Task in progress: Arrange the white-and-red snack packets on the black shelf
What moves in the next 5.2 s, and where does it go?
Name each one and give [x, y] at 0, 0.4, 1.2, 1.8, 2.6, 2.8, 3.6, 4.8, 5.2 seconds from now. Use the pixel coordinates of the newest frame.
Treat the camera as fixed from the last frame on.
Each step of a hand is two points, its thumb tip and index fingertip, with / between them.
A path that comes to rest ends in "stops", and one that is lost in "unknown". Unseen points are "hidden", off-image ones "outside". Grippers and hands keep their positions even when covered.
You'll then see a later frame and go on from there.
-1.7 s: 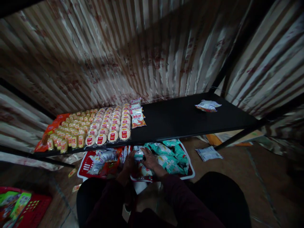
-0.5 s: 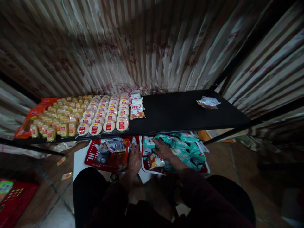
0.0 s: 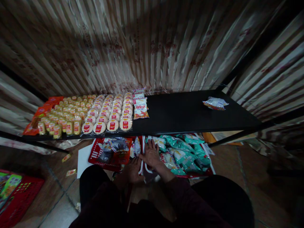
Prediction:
red basket of white and orange snack packets: [115, 153] [114, 154] [93, 156] [96, 155] stops
red basket of teal snack packets: [178, 156] [178, 156] [176, 153] [170, 153] [170, 154] [170, 154] [172, 152] stops
left hand: [144, 177]/[142, 157] [136, 172]/[138, 157] [117, 166]/[118, 151] [121, 165]/[122, 152] [141, 156]/[141, 149] [146, 159]/[145, 151] [144, 161]/[145, 153] unknown
right hand: [139, 153]/[146, 144] [142, 151]/[145, 144] [143, 158]/[142, 145] [138, 161]/[138, 147] [183, 149]/[180, 144] [172, 149]/[172, 142] [156, 160]/[155, 152] [126, 153]/[124, 140] [126, 151]/[125, 139]

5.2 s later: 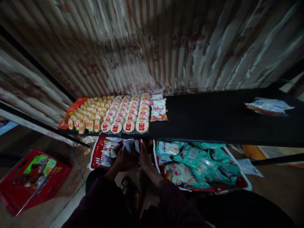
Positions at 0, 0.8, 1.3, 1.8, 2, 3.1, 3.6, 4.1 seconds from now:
red basket of white and orange snack packets: [115, 154] [115, 155] [117, 154] [120, 156] [121, 156] [122, 154] [127, 156] [131, 158]
white-and-red snack packet: [128, 146] [124, 149] [126, 148] [128, 150] [127, 149] [138, 152] stops
left hand: [127, 158]/[129, 155] [129, 161]/[131, 155] [132, 161]/[130, 153] [134, 160]/[131, 155] [135, 156]/[134, 154] [138, 159]/[137, 158] unknown
right hand: [141, 154]/[141, 143] [141, 156]/[139, 141] [145, 158]/[143, 143] [147, 157]/[144, 141] [147, 151]/[143, 138] [151, 156]/[149, 143] [159, 161]/[157, 149] [166, 164]/[164, 154]

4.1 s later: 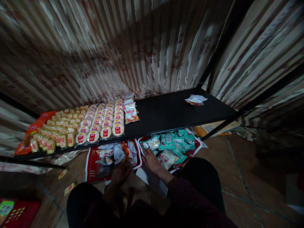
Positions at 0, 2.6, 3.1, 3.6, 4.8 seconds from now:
red basket of teal snack packets: [169, 149] [174, 144] [178, 141] [181, 142] [186, 145]
right hand: [144, 157]/[142, 148] [151, 146]/[147, 139] [157, 146]/[154, 139] [168, 152]/[162, 143] [139, 154]/[140, 146]

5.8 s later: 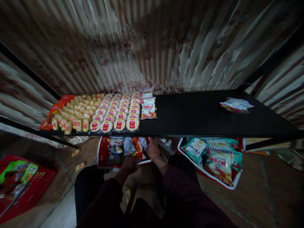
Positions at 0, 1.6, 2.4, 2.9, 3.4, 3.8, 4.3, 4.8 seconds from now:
red basket of white and orange snack packets: [125, 151] [133, 159] [135, 161] [140, 162] [137, 161] [138, 161] [137, 161] [146, 160]
left hand: [139, 165]/[140, 159] [148, 188]/[152, 183] [152, 188]/[155, 181] [158, 189]/[159, 179] [157, 188]/[159, 175] [155, 188]/[157, 175] [153, 188]/[156, 181] [161, 190]/[165, 180]
right hand: [149, 148]/[150, 140] [162, 163]/[163, 158] [164, 166]/[168, 151] [169, 163]/[171, 150] [168, 161]/[169, 147] [167, 163]/[166, 147] [169, 165]/[168, 148] [174, 167]/[177, 151]

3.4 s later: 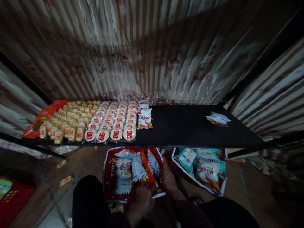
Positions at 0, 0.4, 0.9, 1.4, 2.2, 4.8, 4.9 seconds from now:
red basket of white and orange snack packets: [133, 173] [134, 173] [133, 173] [143, 172] [147, 172] stops
white-and-red snack packet: [138, 168] [138, 168] [138, 168] [138, 168] [138, 168] [154, 162] [154, 159]
left hand: [153, 201]/[154, 187] [151, 202]/[153, 187] [149, 202]/[152, 193] [157, 203]/[160, 192] [162, 166]/[166, 163] unknown
right hand: [163, 172]/[164, 157] [162, 174]/[161, 157] [164, 176]/[163, 157] [169, 177]/[171, 161] [183, 162]/[179, 157] [161, 153]/[162, 152] [163, 151]/[164, 153]

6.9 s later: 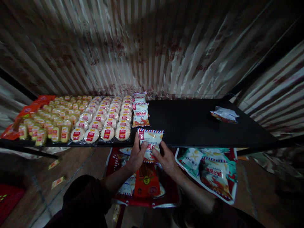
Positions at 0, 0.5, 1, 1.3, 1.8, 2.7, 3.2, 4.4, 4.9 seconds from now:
white-and-red snack packet: [150, 144] [152, 142] [151, 141] [152, 140] [151, 141] [143, 138] [145, 137] [147, 123] [143, 121]
left hand: [146, 140]/[140, 130] [147, 142]/[140, 131] [142, 137]/[136, 129] [144, 139]/[143, 136] [148, 147]/[148, 134] [141, 138]/[144, 133] [138, 137]/[144, 131] [140, 134]/[141, 123] [138, 135]/[140, 123]
right hand: [152, 148]/[153, 141] [156, 143]/[155, 137] [159, 144]/[156, 137] [160, 143]/[157, 135] [155, 148]/[156, 139] [153, 147]/[150, 137] [155, 146]/[152, 137] [149, 131]/[149, 124] [147, 127]/[149, 122]

